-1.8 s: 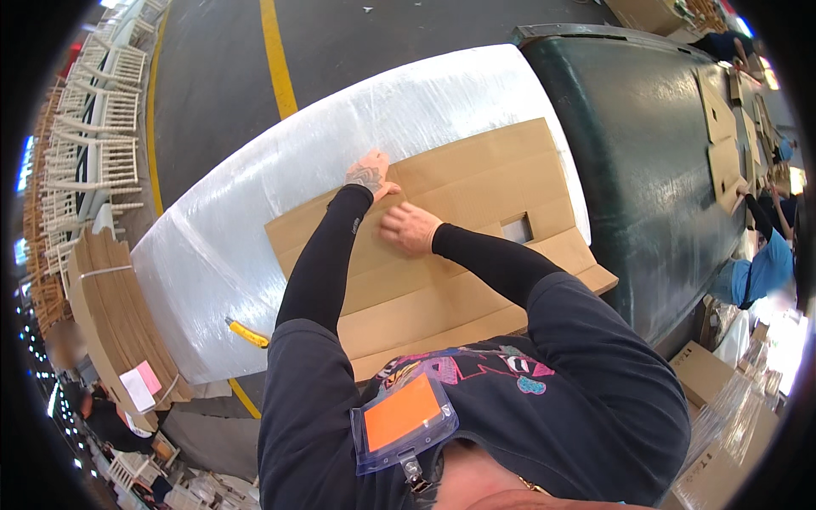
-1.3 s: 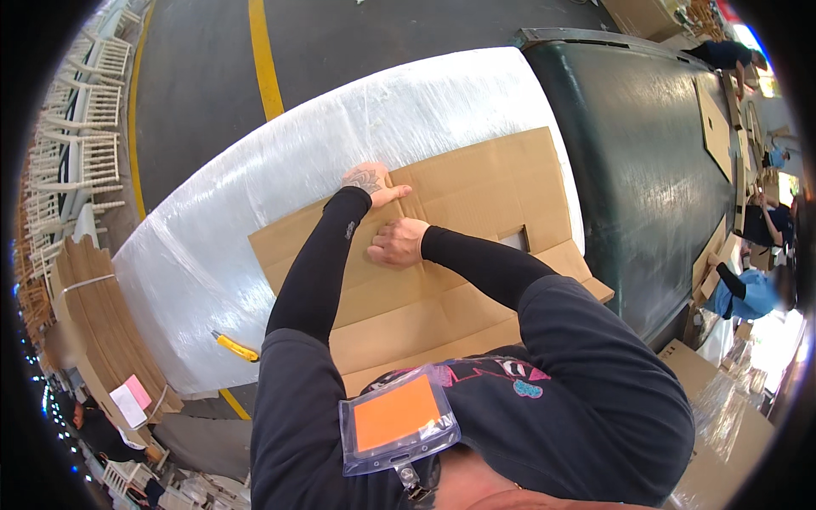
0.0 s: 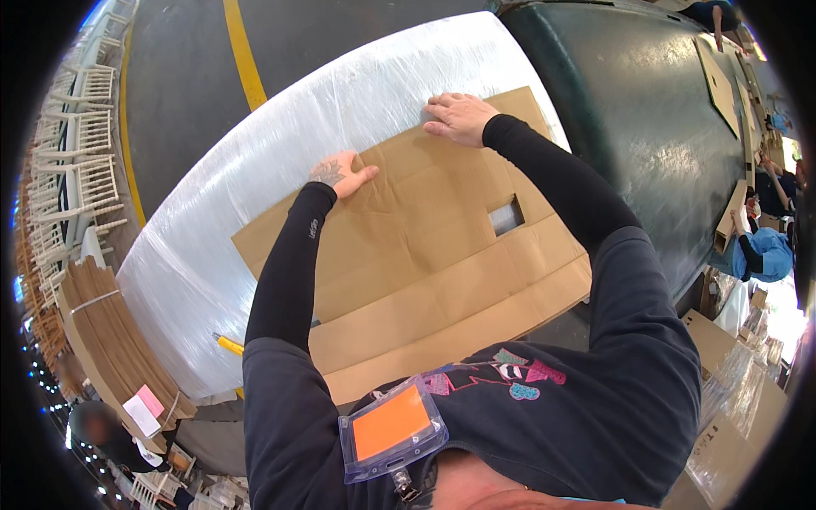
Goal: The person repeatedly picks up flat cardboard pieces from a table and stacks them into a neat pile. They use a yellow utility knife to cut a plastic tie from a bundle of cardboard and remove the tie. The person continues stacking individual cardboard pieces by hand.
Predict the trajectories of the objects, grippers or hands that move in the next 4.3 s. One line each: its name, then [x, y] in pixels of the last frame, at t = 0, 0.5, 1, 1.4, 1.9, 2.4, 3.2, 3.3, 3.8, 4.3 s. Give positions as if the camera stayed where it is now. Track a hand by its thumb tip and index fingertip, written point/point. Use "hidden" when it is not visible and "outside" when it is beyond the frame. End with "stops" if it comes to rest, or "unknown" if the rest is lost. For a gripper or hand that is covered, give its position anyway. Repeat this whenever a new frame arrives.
small stack of flat cardboard sheets: [414, 242] [411, 263] [412, 255] [420, 266] [418, 218] [419, 250] [582, 194] [669, 171] [707, 169] [718, 194]
left hand: [378, 170]/[352, 165] [377, 187]/[350, 172] [370, 210]/[351, 177] [384, 202]/[363, 174] [383, 139]/[368, 111] [415, 236]/[411, 229] [587, 120]/[588, 71] [622, 124]/[628, 78] [431, 423]/[421, 425] [444, 438]/[447, 438]
right hand: [424, 127]/[425, 107] [430, 159]/[435, 125] [455, 176]/[453, 133] [458, 165]/[460, 137] [373, 263]/[350, 258] [382, 265]/[366, 258] [641, 158]/[639, 140] [678, 165]/[676, 153] [636, 152]/[643, 138] [382, 343]/[374, 330]

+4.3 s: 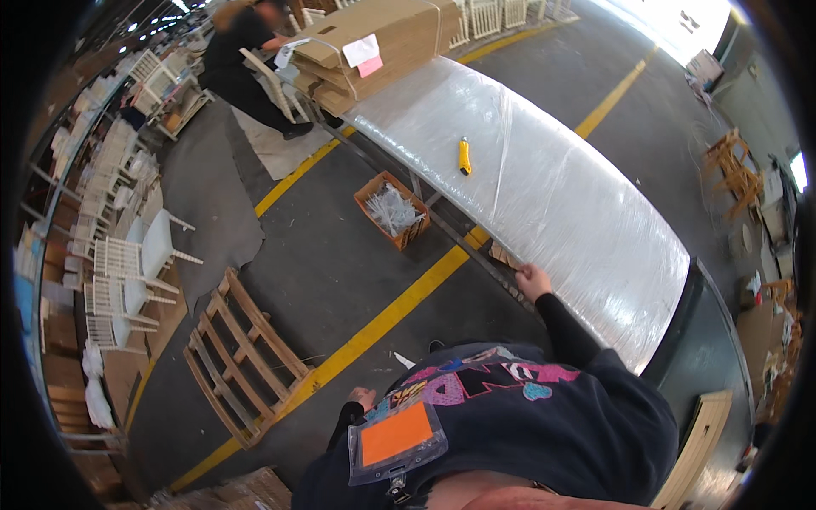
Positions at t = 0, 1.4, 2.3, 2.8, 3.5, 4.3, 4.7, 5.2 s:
yellow utility knife: [464, 156] [450, 142] [463, 46] [442, 23] [449, 30] [522, 95] [612, 169] [680, 352]
thick bundle of flat cardboard: [376, 45] [376, 45] [376, 45] [364, 49] [375, 51] [426, 75] [502, 121] [635, 233]
white plastic strap: [334, 57] [334, 57] [318, 72] [314, 58] [312, 55] [318, 71] [387, 96] [586, 129]
white plastic strap: [436, 19] [436, 19] [436, 19] [411, 9] [421, 11] [487, 54] [578, 110] [706, 272]
left hand: [381, 385]/[374, 391] [302, 89]/[299, 97] [309, 47]/[309, 54] [318, 52]/[321, 59] [328, 60]/[324, 63] [313, 92]/[311, 101] [387, 126]/[382, 141] [566, 159]/[549, 164]
right hand: [514, 272]/[518, 265] [444, 160]/[454, 167] [450, 57]/[454, 63] [428, 25]/[432, 32] [436, 34]/[437, 40] [499, 98]/[498, 103] [587, 172]/[585, 177] [661, 339]/[654, 343]

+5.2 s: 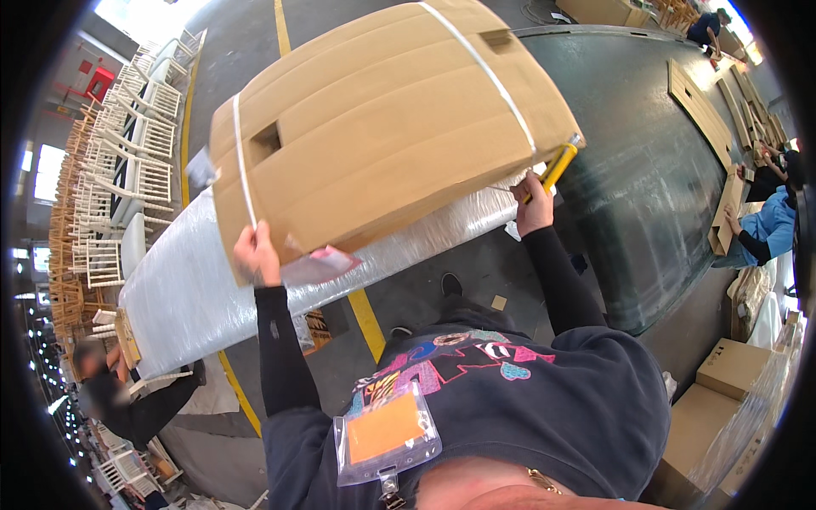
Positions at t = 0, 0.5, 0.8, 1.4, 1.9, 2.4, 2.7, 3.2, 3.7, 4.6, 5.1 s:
yellow utility knife: [560, 167] [559, 212] [487, 196] [381, 114] [344, 126] [306, 158] [288, 186] [285, 195] [420, 114] [605, 117] [560, 128]
thick bundle of flat cardboard: [389, 134] [412, 120] [395, 119] stops
white plastic strap: [242, 159] [273, 131] [267, 126] [263, 137] [268, 136] [279, 126] [276, 122] [275, 183] [308, 215] [368, 271] [368, 271]
white plastic strap: [485, 70] [512, 82] [512, 82] [512, 82] [512, 82] [512, 82] [512, 82] [512, 82] [512, 82] [504, 69] [505, 69]
left hand: [260, 219]/[260, 240] [277, 188]/[282, 198] [270, 190]/[278, 197] [267, 206]/[272, 213] [268, 207]/[275, 210] [274, 195]/[281, 197] [275, 196]/[282, 197] [255, 203]/[265, 205] [348, 234]/[344, 226] [522, 152]/[512, 154] [515, 145]/[501, 152]
right hand: [529, 171]/[527, 181] [542, 217]/[557, 207] [509, 203]/[473, 203] [385, 117]/[364, 128] [358, 133]/[337, 127] [325, 169]/[308, 150] [315, 186]/[277, 176] [312, 194]/[276, 185] [428, 124]/[417, 103] [614, 119]/[600, 106] [575, 140]/[561, 119]

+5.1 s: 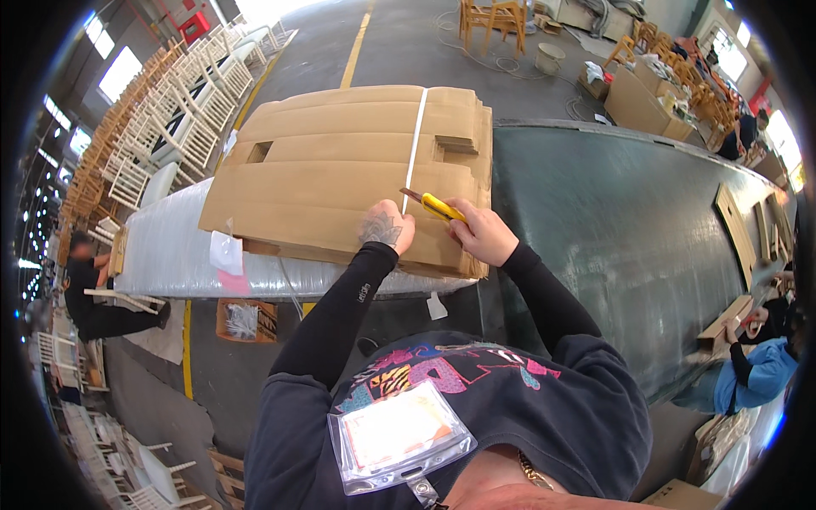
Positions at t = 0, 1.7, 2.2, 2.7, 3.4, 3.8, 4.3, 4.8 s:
yellow utility knife: [440, 207] [421, 223] [275, 325] [249, 326] [220, 266] [215, 264] stops
white plastic strap: [416, 147] [377, 329] hidden hidden hidden hidden hidden [413, 316]
pink and white paper slips: [228, 260] [228, 260] [228, 260] [228, 260] [233, 210] [239, 290] [285, 238] [230, 139]
white printed paper label: [229, 143] [229, 143] [229, 143] [229, 143] [229, 143] [229, 143] [229, 143] [230, 164]
left hand: [404, 216]/[393, 220] [358, 393]/[352, 390] [273, 332]/[292, 331] [254, 323]/[261, 323] [224, 262]/[222, 265] [207, 234]/[201, 231] [245, 232]/[250, 208] [247, 231]/[251, 209]
right hand: [454, 221]/[444, 198] [434, 231]/[433, 200] [284, 315]/[283, 321] [257, 331]/[253, 318] [230, 238]/[238, 207] [240, 289]/[235, 276] [272, 240]/[280, 233] [225, 166]/[245, 143]

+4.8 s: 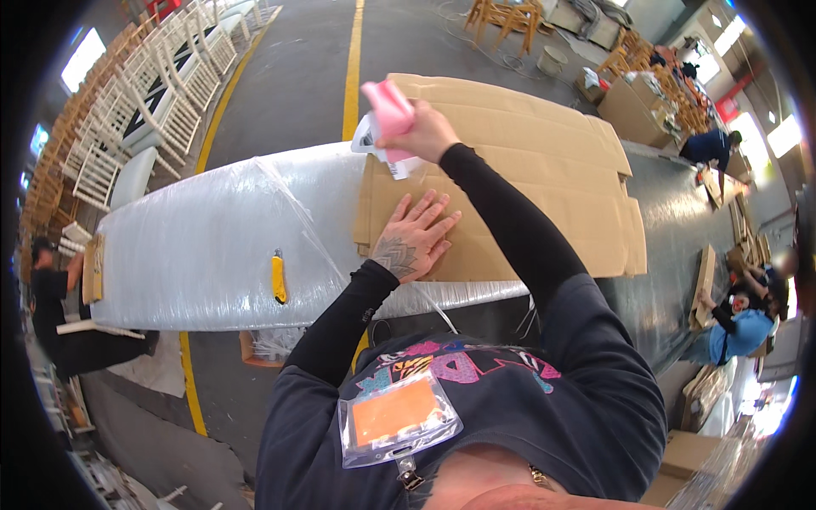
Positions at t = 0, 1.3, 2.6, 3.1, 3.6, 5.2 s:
white plastic strap: [436, 307] [436, 307] [452, 325] [443, 333] [463, 366] [352, 505]
white plastic strap: [527, 316] [527, 316] [527, 316] [515, 313] [495, 338] [400, 481]
pink and white paper slips: [389, 107] [519, 279] hidden hidden hidden hidden
white printed paper label: [380, 143] [499, 309] hidden hidden hidden hidden
left hand: [445, 244]/[456, 215] [459, 267]/[469, 244] [437, 293]/[433, 301] [442, 346]/[447, 349] [463, 391]/[465, 396] outside
right hand: [385, 146]/[408, 119] [518, 280]/[502, 277] [529, 318]/[559, 308] [509, 318]/[501, 324] [474, 362]/[468, 375] outside

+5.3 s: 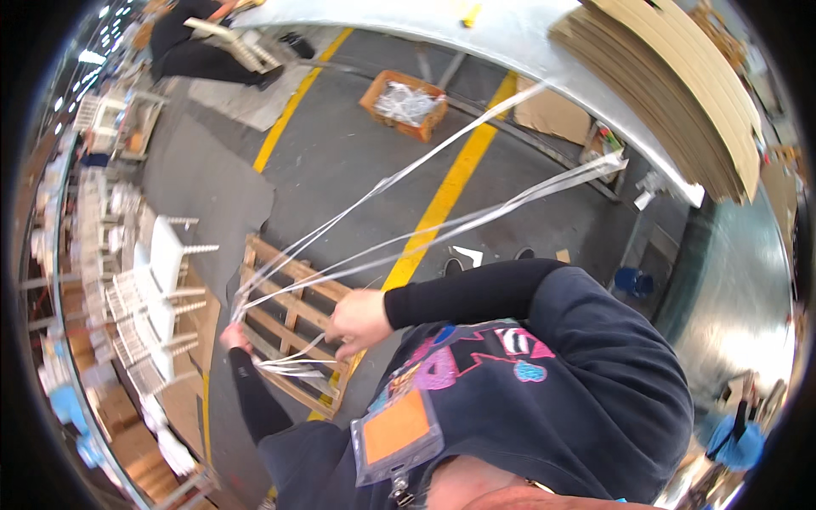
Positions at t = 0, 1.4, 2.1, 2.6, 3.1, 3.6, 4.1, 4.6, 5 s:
white plastic strap: [380, 189] [360, 68] [728, 242] [682, 257] [684, 258] [689, 261] [659, 261] [669, 254] [667, 234]
white plastic strap: [446, 229] [412, 94] [724, 238] [691, 273] [690, 272] [697, 269] [679, 277] [682, 264] [681, 243]
left hand: [241, 312]/[244, 315] [361, 172]/[367, 187] [657, 242]/[650, 261] [647, 227]/[628, 222] [681, 248]/[666, 208] [655, 265]/[643, 245] [640, 239]/[642, 250] [637, 275]/[628, 267] [616, 219]/[627, 226]
right hand: [343, 358]/[343, 337] outside unknown

